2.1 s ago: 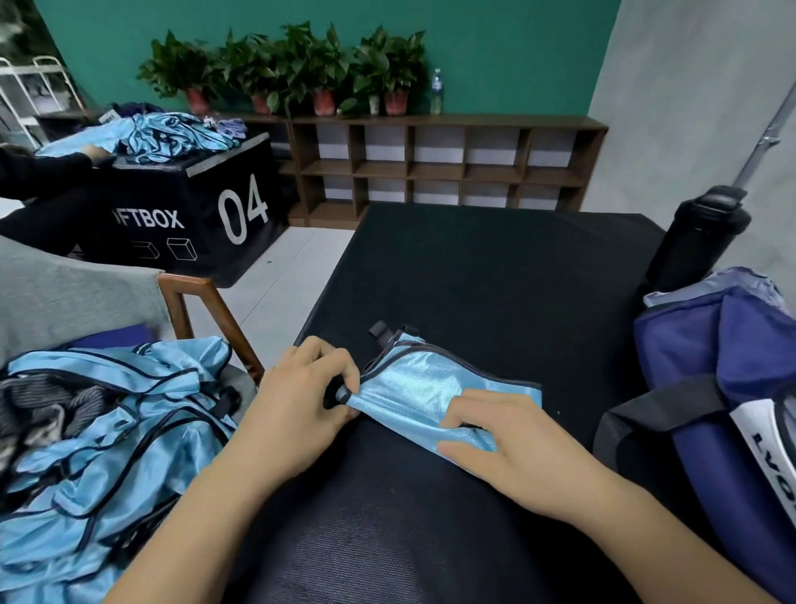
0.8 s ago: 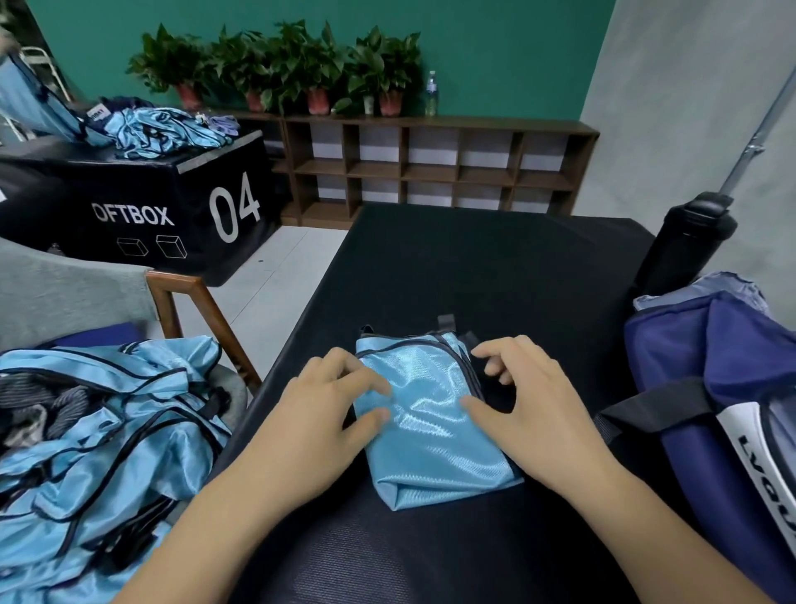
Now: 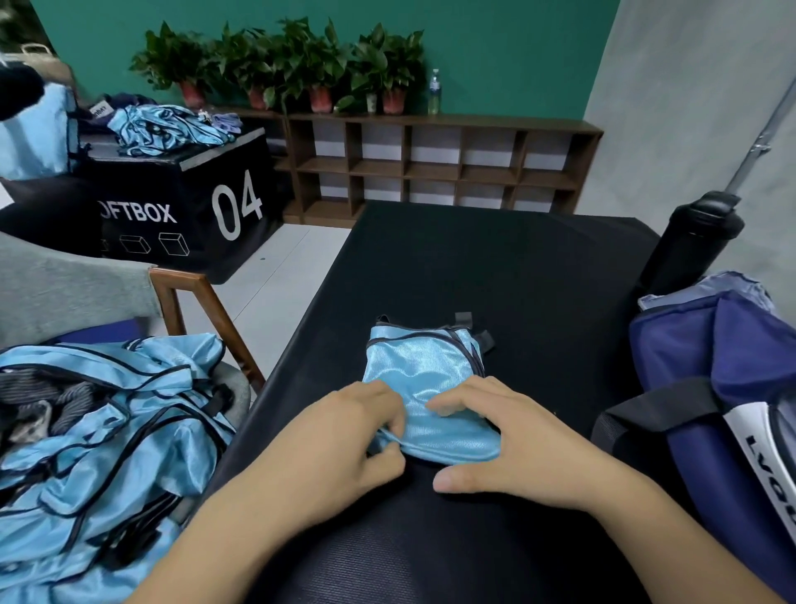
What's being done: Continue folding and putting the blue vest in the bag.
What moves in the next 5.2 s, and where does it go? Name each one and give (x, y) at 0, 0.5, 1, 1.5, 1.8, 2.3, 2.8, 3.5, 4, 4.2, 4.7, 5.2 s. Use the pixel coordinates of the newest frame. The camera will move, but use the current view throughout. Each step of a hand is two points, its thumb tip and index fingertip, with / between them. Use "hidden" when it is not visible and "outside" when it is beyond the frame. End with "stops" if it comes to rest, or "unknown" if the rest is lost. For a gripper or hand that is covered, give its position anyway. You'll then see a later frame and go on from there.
light blue vest with black trim: (427, 396) (433, 414) (439, 421) (430, 431) (442, 438) (471, 438) outside outside outside outside outside outside
left hand: (395, 453)/(393, 445) (386, 371)/(379, 377) (391, 377)/(377, 379) (395, 383)/(372, 382) (401, 396)/(379, 377) (415, 404)/(405, 352) (625, 362)/(614, 325) outside outside outside outside (540, 415)/(545, 406)
right hand: (439, 489)/(429, 414) (469, 375)/(511, 400) (478, 386)/(499, 397) (413, 413)/(421, 367) (432, 448)/(442, 407) (464, 444)/(479, 394) outside outside outside outside outside (598, 402)/(589, 380)

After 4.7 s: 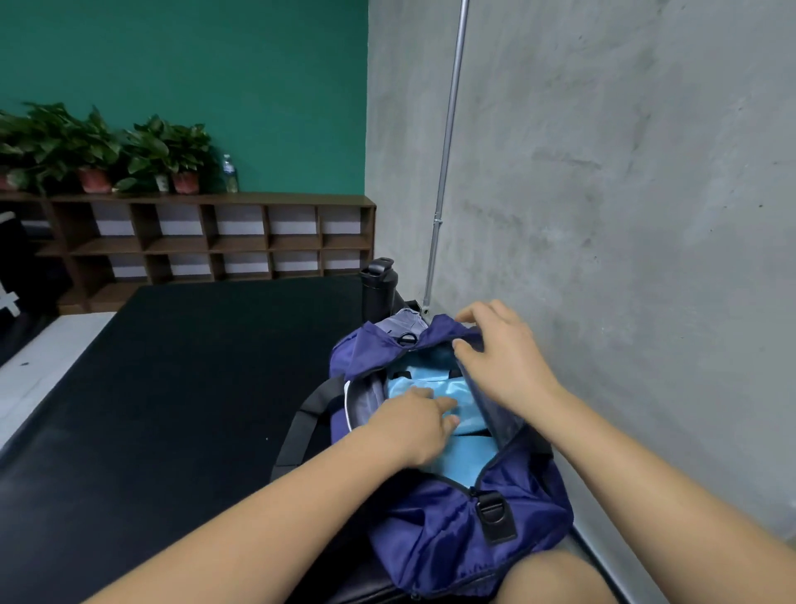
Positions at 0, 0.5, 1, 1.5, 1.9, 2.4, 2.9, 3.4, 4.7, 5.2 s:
light blue vest with black trim: hidden hidden outside outside outside outside outside outside (93, 469) (78, 453)
left hand: (455, 413)/(455, 397) (200, 444)/(208, 437) outside outside outside outside (25, 344)/(39, 329) (166, 372)/(188, 356) (95, 516)/(90, 507) outside/(3, 374)
right hand: (461, 345)/(459, 325) (238, 423)/(233, 409) (157, 510)/(153, 490) (168, 513)/(165, 495) (166, 516)/(161, 496) (165, 518)/(157, 499) (164, 448)/(157, 427) (208, 371)/(195, 376) (323, 320)/(312, 315) (360, 222)/(350, 221)

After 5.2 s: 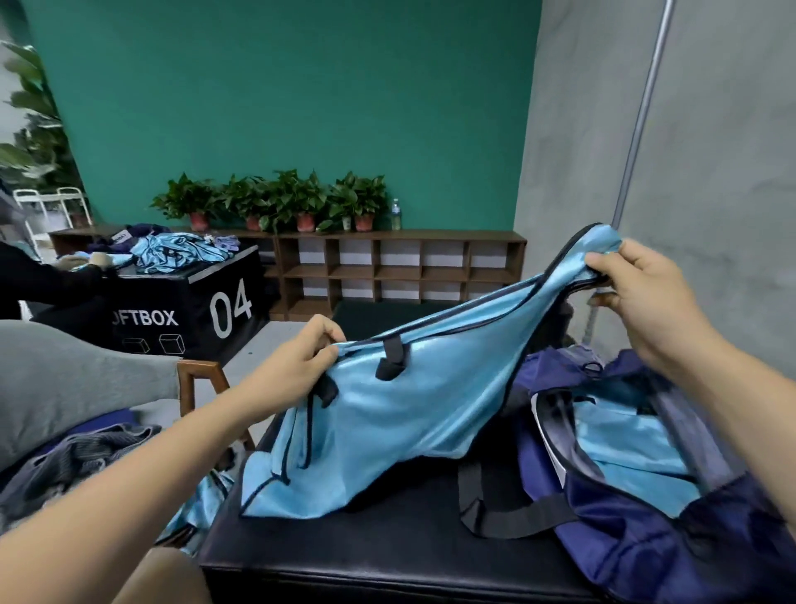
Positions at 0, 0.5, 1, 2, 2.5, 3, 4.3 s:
light blue vest with black trim: (417, 399) (427, 395) (430, 434) (432, 417) (434, 392) (421, 364) (402, 372)
left hand: (336, 346)/(339, 348) (323, 319)/(319, 325) (438, 178)/(445, 202) (381, 178)/(362, 194) (347, 135)/(328, 155) (244, 56)/(234, 76) (259, 125)/(258, 133)
right hand: (588, 258)/(581, 258) (565, 160)/(570, 183) (447, 210)/(464, 220) (515, 444)/(513, 430) (590, 390)/(600, 381) (622, 222)/(611, 215) (540, 140)/(548, 151)

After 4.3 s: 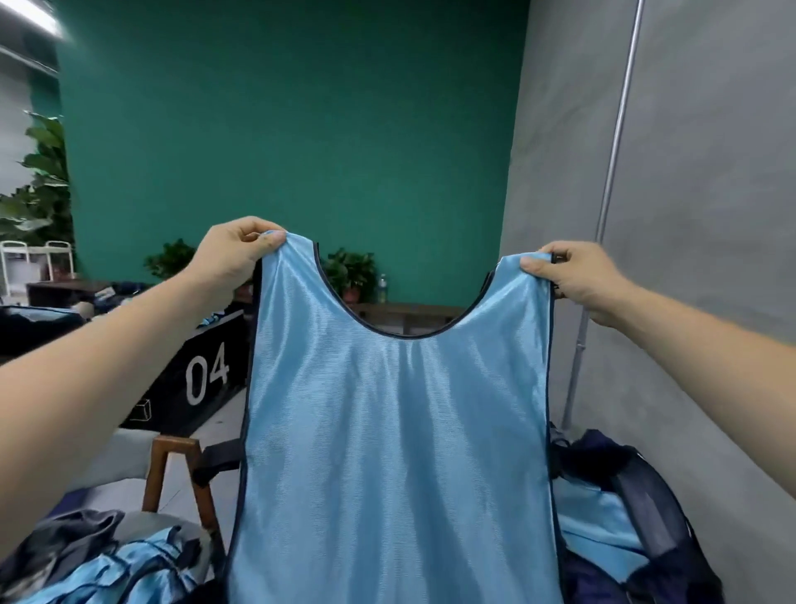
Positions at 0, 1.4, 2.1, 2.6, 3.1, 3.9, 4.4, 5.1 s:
light blue vest with black trim: (398, 467) (381, 469) (376, 505) (374, 511) (370, 518) (367, 523) (351, 537) (357, 527)
left hand: (286, 235)/(284, 240) (314, 303)/(312, 309) (311, 415)/(309, 424) (292, 526)/(290, 531) (277, 517)/(274, 517) (273, 510)/(252, 515) (264, 487)/(256, 491) (399, 572)/(407, 557)
right hand: (522, 263)/(529, 271) (473, 332)/(467, 331) (459, 464)/(459, 466) (473, 561)/(467, 558) (485, 559)/(473, 554) (455, 527)/(476, 511) (437, 540)/(452, 548) (448, 551)/(443, 543)

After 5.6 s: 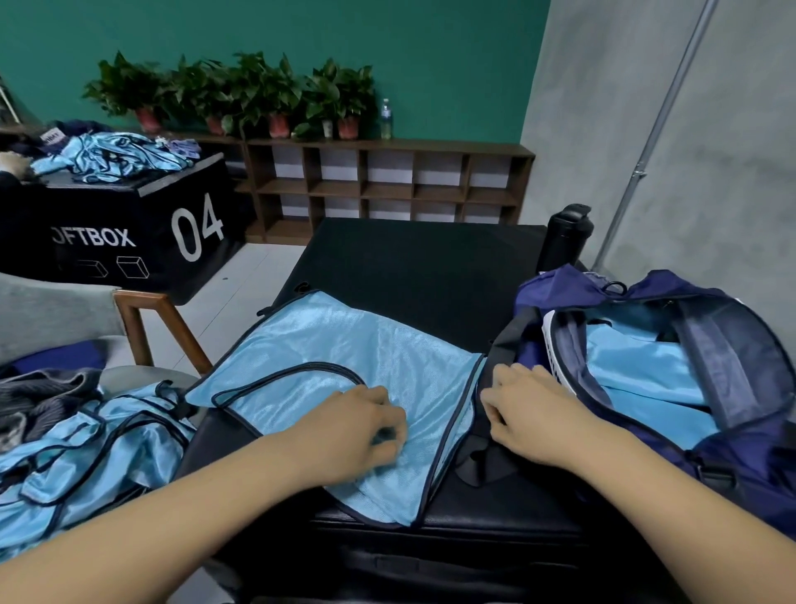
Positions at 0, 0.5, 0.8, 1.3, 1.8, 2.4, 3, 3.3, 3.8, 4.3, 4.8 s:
light blue vest with black trim: (354, 384) (352, 390) (349, 391) (332, 393) (331, 392) (337, 418) (346, 417) (342, 393) stops
left hand: (403, 446)/(402, 445) (423, 529)/(421, 483) (383, 512)/(391, 499) (321, 512)/(333, 497) (285, 495)/(294, 479) (247, 482)/(254, 479) (252, 382)/(248, 384) (259, 341)/(258, 347) (299, 349)/(300, 347) (340, 389)/(362, 368) (322, 365)/(319, 323)
right hand: (492, 417)/(495, 419) (465, 453)/(465, 416) (515, 492)/(477, 411) (446, 427)/(426, 399) (448, 430)/(453, 432) (440, 505)/(454, 489) (423, 368)/(420, 354) (404, 324)/(415, 318) (386, 350)/(385, 347) (361, 387)/(370, 382) (362, 383)/(361, 336)

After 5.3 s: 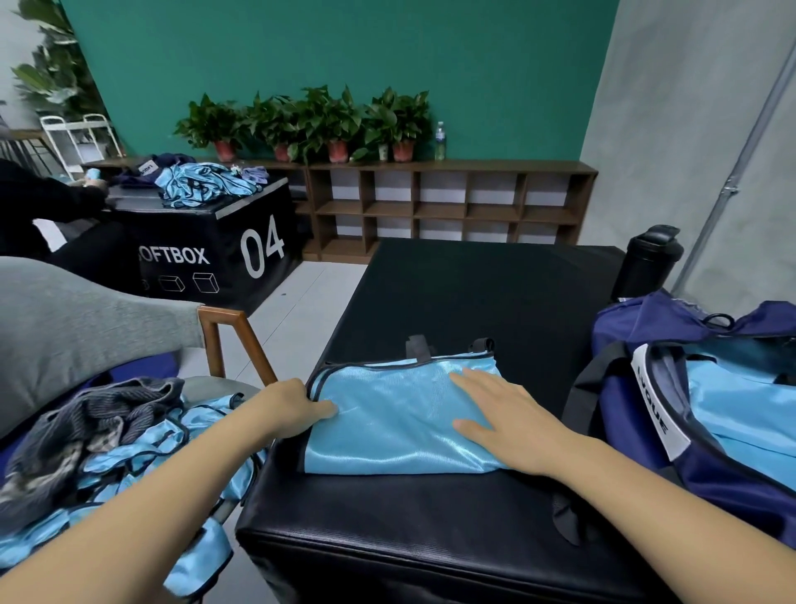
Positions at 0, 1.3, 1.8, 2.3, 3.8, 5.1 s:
light blue vest with black trim: (400, 417) (435, 418) (442, 411) (434, 410) (422, 421) (437, 436)
left hand: (335, 403)/(304, 412) (446, 394)/(441, 378) (436, 434)/(431, 422) (394, 462)/(406, 459) (373, 350)/(383, 345) (405, 416)/(398, 419)
right hand: (458, 419)/(455, 370) (478, 435)/(471, 379) (487, 429)/(459, 403) (490, 445)/(470, 447) (455, 463)/(454, 467) (462, 422)/(476, 426)

